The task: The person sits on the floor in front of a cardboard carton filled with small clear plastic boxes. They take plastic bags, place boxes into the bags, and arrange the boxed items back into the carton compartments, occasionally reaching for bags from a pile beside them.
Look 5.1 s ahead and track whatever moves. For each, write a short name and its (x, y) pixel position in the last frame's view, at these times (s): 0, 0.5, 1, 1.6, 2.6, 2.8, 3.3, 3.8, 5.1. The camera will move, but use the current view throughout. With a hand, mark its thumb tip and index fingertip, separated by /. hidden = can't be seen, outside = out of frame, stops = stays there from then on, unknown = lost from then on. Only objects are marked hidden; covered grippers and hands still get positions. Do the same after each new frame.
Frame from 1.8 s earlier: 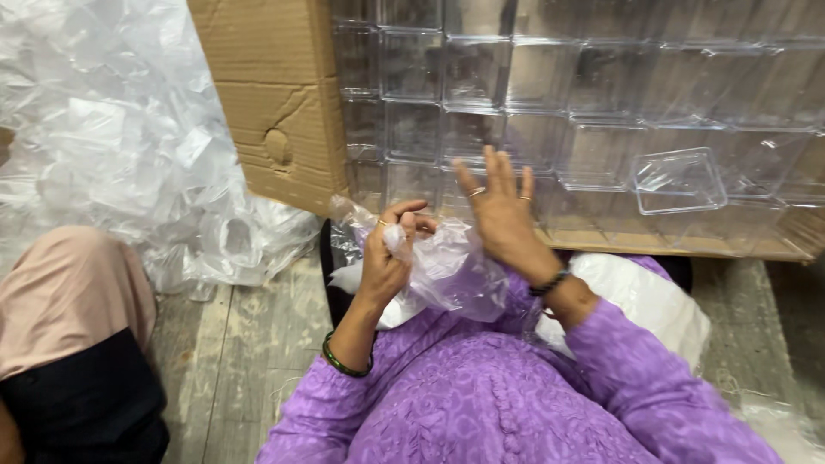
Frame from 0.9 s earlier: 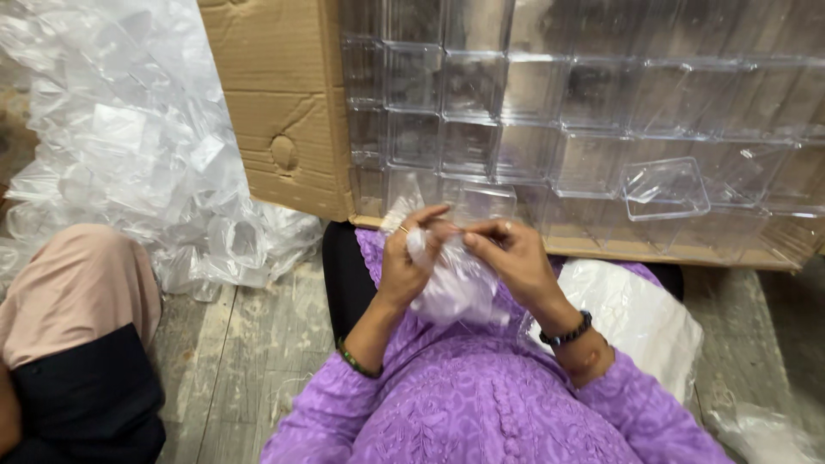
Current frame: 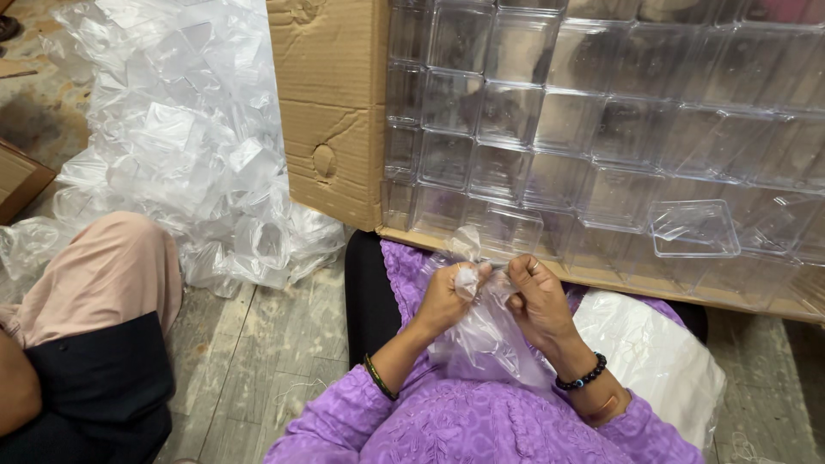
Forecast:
bunch of thin plastic bags: (470, 322) (422, 327) (459, 298) (430, 362) (267, 258) (349, 268) (541, 119) (562, 65) (569, 117)
small clear plastic box: (511, 236) (511, 236) (514, 254) (497, 325) hidden hidden hidden hidden hidden
single clear plastic bag: (503, 329) (469, 317) (511, 276) (496, 332) hidden hidden hidden hidden hidden
left hand: (486, 271)/(484, 286) (440, 263)/(449, 258) (479, 224)/(480, 236) (442, 287)/(463, 296) (264, 201)/(265, 208) (363, 208)/(367, 212) (684, 86)/(639, 61) (730, 49)/outside (706, 117)/(691, 42)
right hand: (515, 264)/(508, 269) (518, 285)/(519, 279) (552, 232)/(549, 240) (473, 242)/(463, 242) (658, 153)/(760, 113) (646, 157)/(733, 118) (647, 156)/(750, 117) (636, 160)/(727, 132) (782, 297)/outside

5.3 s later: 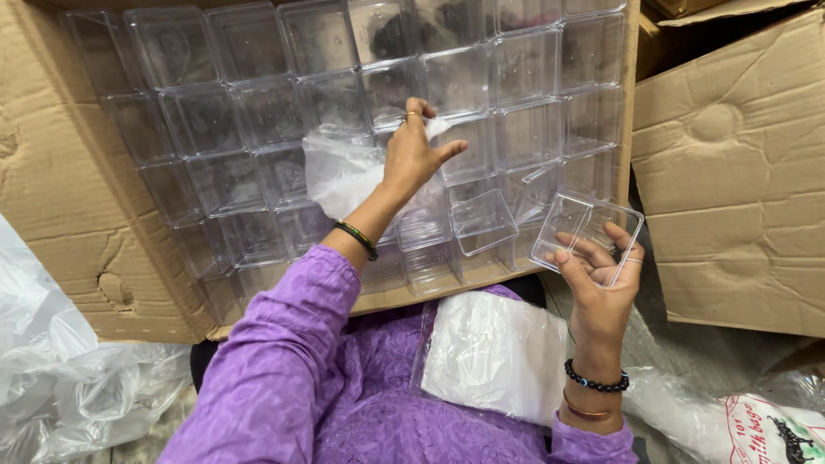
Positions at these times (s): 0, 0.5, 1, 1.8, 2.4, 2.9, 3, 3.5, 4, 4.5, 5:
bunch of thin plastic bags: (351, 168) (403, 317) (348, 352) (313, 375) (326, 388) (325, 401) (319, 401) (322, 403) (329, 393) (338, 357) (349, 368)
small clear plastic box: (588, 240) (443, 269) (389, 281) (321, 333) (334, 338) (342, 333) (335, 337) (333, 347) (356, 314) (366, 282) (366, 282)
left hand: (467, 143)/(429, 106) (441, 280)/(405, 207) (321, 308)/(303, 258) (329, 354)/(300, 277) (347, 361)/(328, 288) (322, 350)/(328, 288) (342, 370)/(319, 291) (350, 371)/(335, 298) (325, 351)/(311, 315) (281, 305)/(308, 285) (332, 323)/(333, 308)
right hand: (563, 254)/(606, 225) (441, 292)/(467, 248) (399, 284)/(399, 253) (354, 362)/(351, 298) (351, 374)/(348, 304) (370, 372)/(353, 307) (370, 371)/(354, 304) (367, 382)/(349, 313) (366, 346)/(345, 300) (351, 339)/(346, 296) (366, 333)/(363, 320)

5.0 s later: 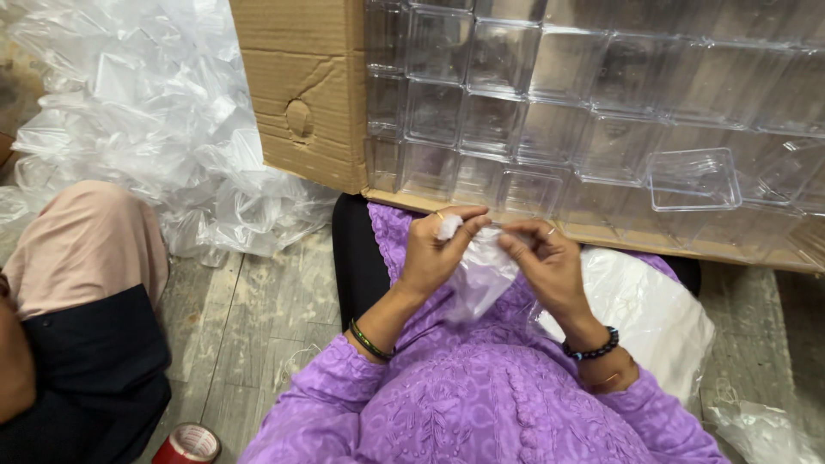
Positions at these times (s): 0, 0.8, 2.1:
bunch of thin plastic bags: (477, 271) (488, 277) (480, 294)
left hand: (481, 223)/(483, 210) (488, 233)/(484, 234) (496, 235)/(493, 252)
right hand: (504, 246)/(503, 233) (533, 232)/(532, 234) (537, 230)/(530, 238)

